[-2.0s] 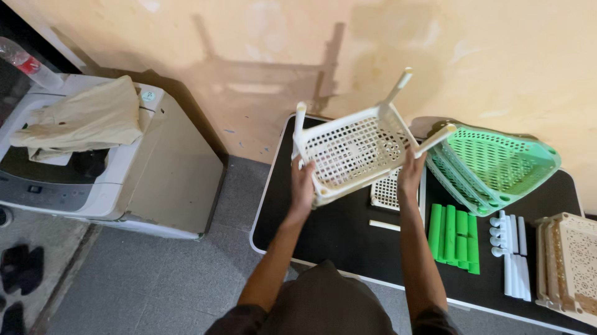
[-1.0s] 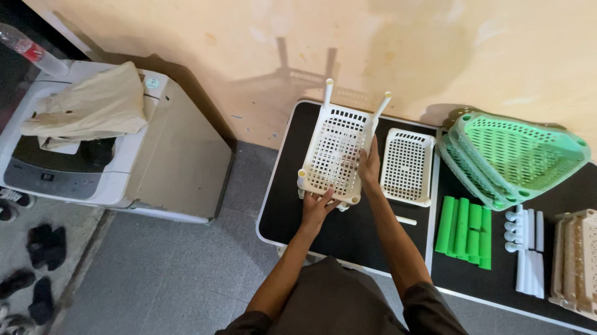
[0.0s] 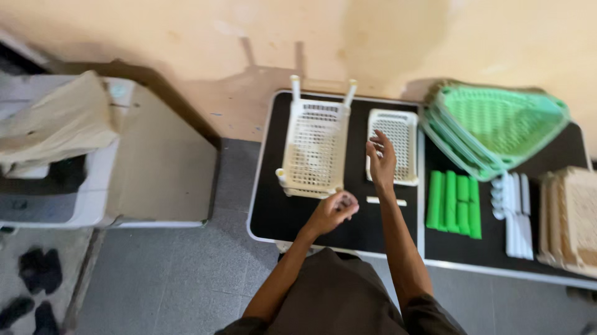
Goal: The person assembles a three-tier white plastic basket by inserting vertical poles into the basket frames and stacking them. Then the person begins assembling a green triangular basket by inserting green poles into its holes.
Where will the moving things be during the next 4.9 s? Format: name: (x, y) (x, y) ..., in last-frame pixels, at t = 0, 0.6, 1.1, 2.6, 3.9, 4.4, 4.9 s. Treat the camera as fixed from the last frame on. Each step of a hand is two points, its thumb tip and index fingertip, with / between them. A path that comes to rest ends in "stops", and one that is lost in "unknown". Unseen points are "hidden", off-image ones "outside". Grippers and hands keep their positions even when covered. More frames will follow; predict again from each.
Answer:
white plastic pole: (386, 201) (403, 196) (394, 193) (365, 140) (360, 146) (352, 148) (358, 156)
left hand: (357, 208)/(355, 206) (396, 196)/(393, 193) (381, 200)/(377, 184) (330, 191)/(328, 204) (340, 167)/(336, 159) (356, 176)/(358, 164) (328, 168)/(337, 179)
right hand: (370, 144)/(376, 132) (440, 187)/(450, 179) (411, 197)/(416, 188) (368, 136)/(362, 123) (369, 139)/(367, 136) (357, 138)/(348, 132) (363, 155)/(353, 151)

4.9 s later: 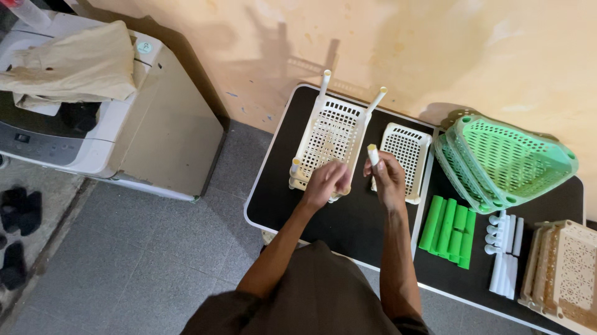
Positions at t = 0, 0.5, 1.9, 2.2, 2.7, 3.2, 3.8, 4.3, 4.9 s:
white tiered basket rack: (329, 142) (332, 144) (312, 134) (317, 140) (352, 139) (325, 134) (333, 145) (345, 150) (346, 146)
white plastic pole: (375, 160) (365, 160) (368, 158) (369, 151) (366, 153) (372, 154) (386, 165) (394, 177) (392, 174)
left hand: (343, 165)/(348, 178) (331, 178)/(315, 167) (317, 117)/(305, 115) (320, 116)/(298, 97) (327, 127)/(306, 88) (332, 117)/(320, 91) (348, 133)/(336, 102) (359, 141)/(349, 116) (356, 136)/(349, 112)
right hand: (380, 161)/(371, 155) (368, 161)/(361, 154) (360, 165)/(361, 149) (362, 157)/(359, 144) (355, 159)/(347, 146) (359, 163)/(345, 147) (376, 179)/(356, 161) (372, 181)/(368, 170) (377, 179)/(370, 165)

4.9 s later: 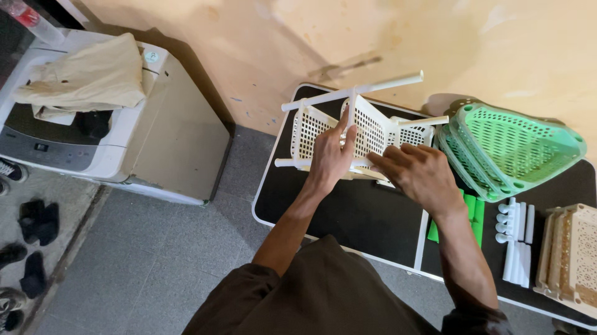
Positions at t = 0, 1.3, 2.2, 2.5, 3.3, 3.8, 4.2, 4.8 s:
white tiered basket rack: (345, 138) (362, 143) (365, 161) (379, 148) (339, 132) (332, 138) stops
white plastic pole: (392, 162) (309, 159) (311, 132) (351, 85) (329, 66) (322, 79) (318, 78) (313, 73)
left hand: (354, 127)/(346, 104) (306, 128)/(310, 111) (292, 109)/(304, 106) (341, 146)/(340, 134) (312, 134)/(314, 122) (308, 138)/(310, 127) (304, 137)/(307, 133) (340, 106)/(345, 100)
right hand: (377, 167)/(370, 154) (483, 131)/(467, 127) (402, 156)/(397, 137) (414, 154)/(418, 133) (363, 143)/(368, 132) (355, 149)/(359, 138) (353, 147)/(356, 137) (404, 134)/(406, 123)

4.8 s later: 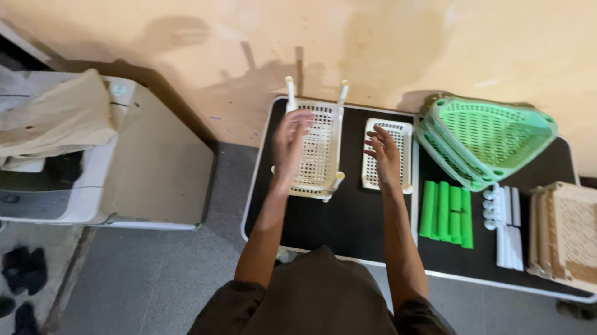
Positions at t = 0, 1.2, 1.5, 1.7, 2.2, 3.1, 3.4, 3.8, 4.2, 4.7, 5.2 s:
white rectangular basket tray: (388, 155) (388, 155) (383, 146) (383, 146) (390, 137) (345, 83) (327, 93) (316, 96) (330, 96) (330, 110) (330, 166)
left hand: (304, 122)/(308, 115) (374, 143)/(367, 134) (368, 149)/(358, 138) (363, 151)/(359, 140) (366, 141)/(364, 128) (305, 98)/(299, 77) (287, 106)/(280, 88) (281, 109)/(270, 89) (296, 108)/(286, 81) (296, 112)/(291, 81) (309, 141)/(319, 124)
right hand: (374, 138)/(376, 126) (411, 153)/(416, 146) (403, 151)/(409, 148) (404, 151)/(408, 150) (416, 142)/(417, 136) (382, 94)/(385, 80) (361, 100)/(362, 88) (351, 105)/(353, 96) (364, 108)/(369, 97) (378, 103)/(396, 75) (332, 137)/(322, 112)

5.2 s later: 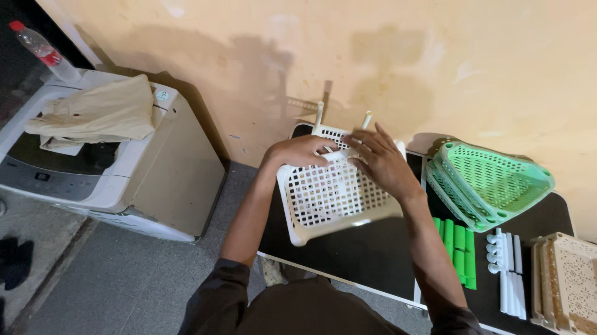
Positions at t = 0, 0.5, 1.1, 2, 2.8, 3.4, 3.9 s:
white rectangular basket tray: (341, 191) (350, 169) (359, 124) (379, 119) (382, 117) (388, 136) (389, 143)
left hand: (326, 165)/(337, 152) (306, 107)/(337, 119) (329, 131)/(328, 114) (327, 107)/(326, 106) (347, 111)/(342, 96) (310, 185)/(307, 179) (307, 186)/(301, 178)
right hand: (350, 163)/(345, 140) (367, 139)/(361, 130) (383, 143)/(391, 132) (422, 108)/(420, 97) (401, 124)/(401, 117) (403, 143)/(406, 135) (402, 150)/(404, 142)

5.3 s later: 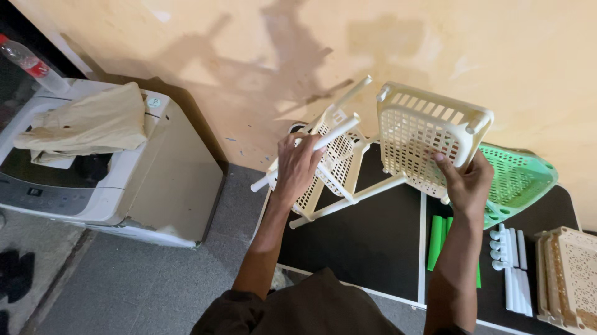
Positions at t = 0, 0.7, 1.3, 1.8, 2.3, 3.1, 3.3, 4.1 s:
white tiered basket rack: (325, 170) (331, 191) (334, 199) (332, 196) (328, 200) (329, 198) (328, 200) (319, 200)
white plastic pole: (353, 93) (379, 138) (385, 151) (377, 149) (374, 161) (373, 134) (374, 138) (357, 135)
white rectangular basket tray: (429, 141) (443, 134) (448, 152) (445, 150) (426, 155) (405, 174) (398, 175) (393, 188)
left hand: (325, 149)/(320, 139) (341, 158)/(341, 144) (346, 156)/(346, 147) (345, 155)/(349, 142) (347, 150)/(347, 133) (353, 148)/(351, 138) (350, 150)/(350, 139) (364, 165)/(359, 155)
right hand: (438, 154)/(446, 145) (447, 169)/(463, 147) (428, 151)/(434, 132) (415, 160)/(411, 149) (414, 189)/(412, 182) (402, 219)/(393, 204) (401, 225)/(387, 203) (374, 163)/(369, 141)

